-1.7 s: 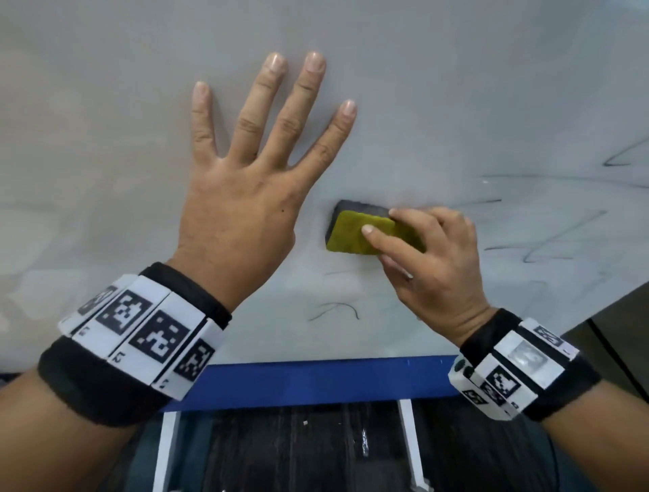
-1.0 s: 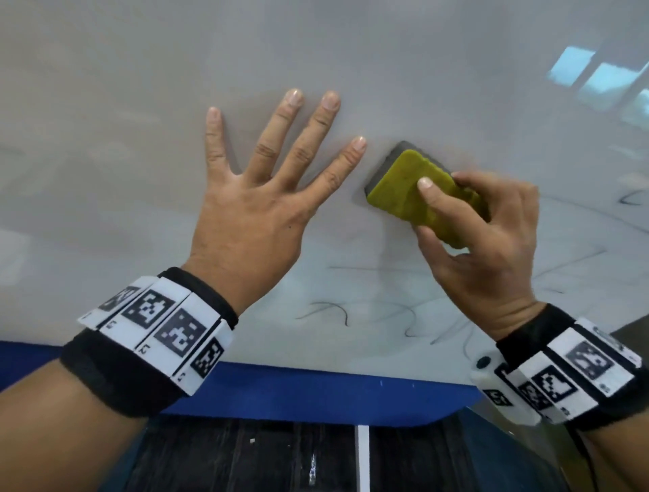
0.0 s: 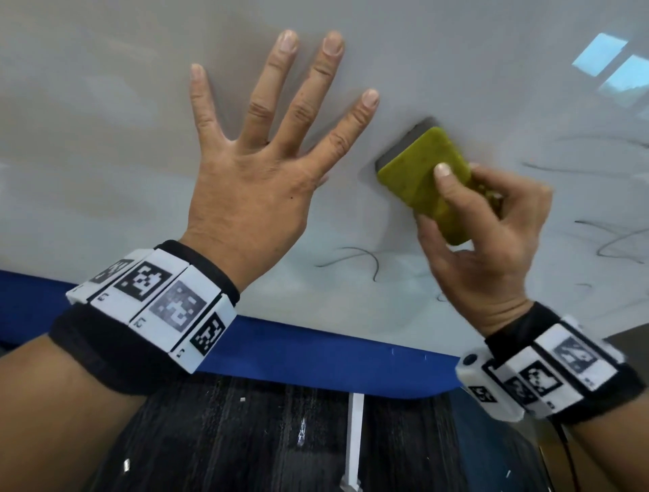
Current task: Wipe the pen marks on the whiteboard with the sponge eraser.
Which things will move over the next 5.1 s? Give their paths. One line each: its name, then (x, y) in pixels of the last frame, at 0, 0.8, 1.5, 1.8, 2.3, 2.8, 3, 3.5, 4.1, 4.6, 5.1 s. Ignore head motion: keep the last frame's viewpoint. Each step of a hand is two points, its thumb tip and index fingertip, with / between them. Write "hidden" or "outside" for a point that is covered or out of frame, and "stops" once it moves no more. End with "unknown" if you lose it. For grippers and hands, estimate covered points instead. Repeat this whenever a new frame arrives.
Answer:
yellow and grey sponge eraser: (436, 183) (350, 257) (389, 266) (465, 205) (567, 153) (589, 152) outside outside outside outside outside
left hand: (301, 162)/(361, 89) (281, 213)/(335, 154) (288, 225)/(328, 159) (338, 192)/(378, 117) (466, 114)/outside (549, 66)/outside (512, 73)/outside (532, 71)/outside outside outside outside
right hand: (438, 202)/(449, 167) (364, 262)/(347, 247) (400, 273)/(388, 260) (468, 221)/(463, 198) (557, 181)/(592, 137) (571, 182)/(618, 133) outside outside outside outside outside

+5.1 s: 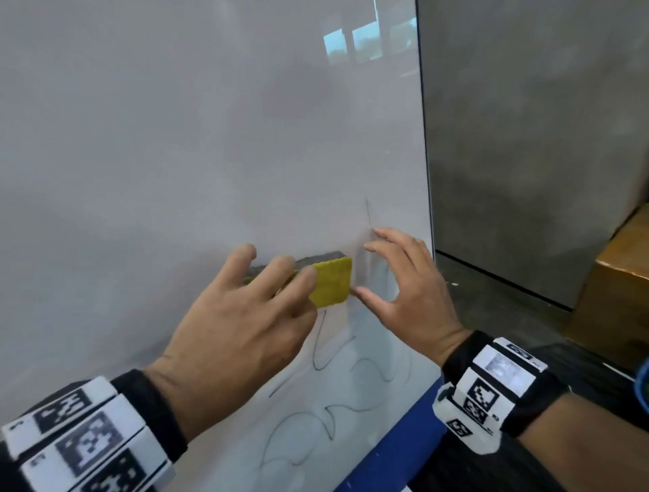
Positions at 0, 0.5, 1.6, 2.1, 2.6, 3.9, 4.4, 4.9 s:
yellow and grey sponge eraser: (302, 283) (308, 266) (359, 195) (378, 269) (380, 296) (382, 320) (392, 318) (412, 280)
left hand: (281, 304)/(282, 308) (290, 300)/(313, 250) (341, 242)/(366, 179) (362, 301)/(383, 254) (365, 318)/(385, 280) (364, 350)/(390, 309) (378, 341)/(398, 304) (402, 302)/(414, 267)
right hand: (352, 285)/(368, 248) (373, 288)/(383, 226) (415, 273)/(411, 230) (421, 274)/(412, 231) (406, 308)/(412, 257) (406, 330)/(419, 273) (412, 335)/(427, 282) (426, 337)/(431, 290)

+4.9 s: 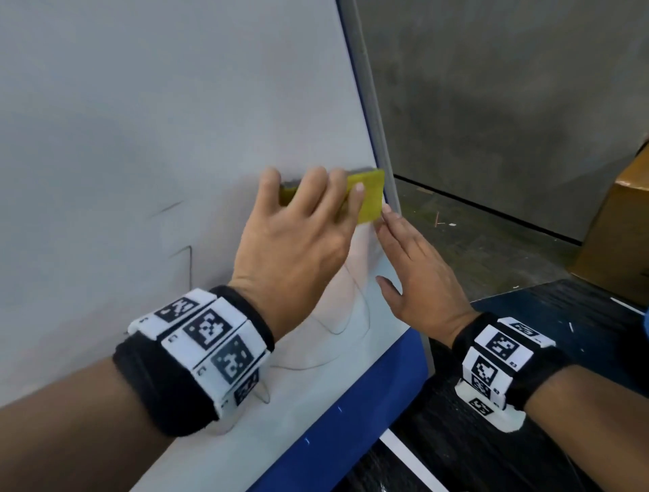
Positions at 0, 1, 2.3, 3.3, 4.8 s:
yellow and grey sponge eraser: (334, 198) (323, 252) (263, 288) (171, 311) (151, 380)
left hand: (316, 229)/(340, 180) (299, 285)/(326, 230) (248, 316)/(278, 266) (130, 353)/(173, 294) outside
right hand: (381, 278)/(383, 217) (369, 270)/(391, 213) (344, 285)/(344, 227) (240, 326)/(209, 261) (187, 356)/(134, 359)

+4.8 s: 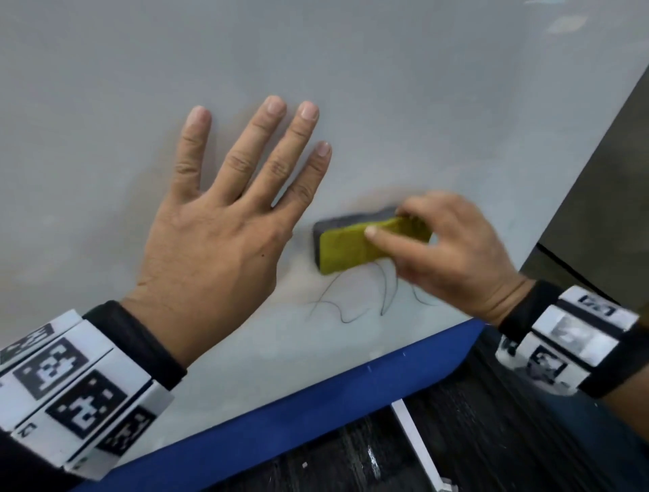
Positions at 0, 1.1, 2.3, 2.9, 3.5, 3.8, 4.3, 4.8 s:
yellow and grey sponge eraser: (371, 239) (363, 227) (342, 278) (341, 324) (372, 274) (358, 334) (369, 320) (388, 313)
left hand: (265, 213)/(310, 141) (244, 269)/(267, 215) (258, 326)/(276, 278) (259, 341)/(277, 292) (270, 342)/(280, 296) (270, 341)/(281, 297) (289, 338)/(283, 292) (305, 320)/(327, 270)
right hand: (400, 233)/(378, 214) (386, 248)/(377, 215) (366, 284)/(346, 268) (364, 310)/(339, 310) (396, 277)/(377, 265) (376, 320)/(355, 324) (389, 304)/(367, 305) (407, 300)/(389, 300)

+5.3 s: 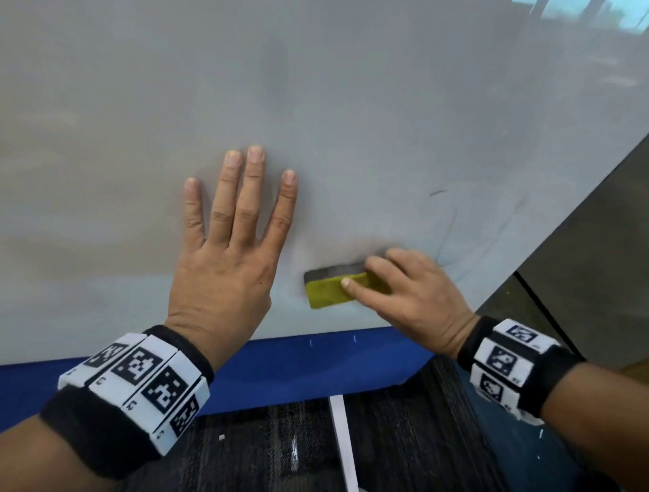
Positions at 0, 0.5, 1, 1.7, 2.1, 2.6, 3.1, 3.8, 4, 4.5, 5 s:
yellow and grey sponge eraser: (350, 284) (359, 281) (402, 228) (453, 211) (407, 261) (449, 241) (487, 221) (481, 251) (437, 279) (412, 278) (413, 276)
left hand: (235, 245)/(277, 173) (244, 256)/(295, 184) (299, 213)/(372, 161) (309, 214)/(391, 153) (309, 216)/(390, 155) (340, 231)/(406, 186) (331, 240)/(412, 194) (339, 243)/(416, 196) (344, 242)/(416, 199) (344, 240)/(416, 202) (350, 243)/(408, 207)
right hand: (378, 271)/(354, 266) (384, 271)/(363, 264) (422, 236)/(417, 210) (459, 237)/(484, 201) (426, 265)/(417, 247) (455, 263)/(468, 233) (487, 247)/(508, 215) (465, 279)/(498, 251) (441, 299)/(457, 275) (413, 300)/(437, 275) (390, 297)/(432, 273)

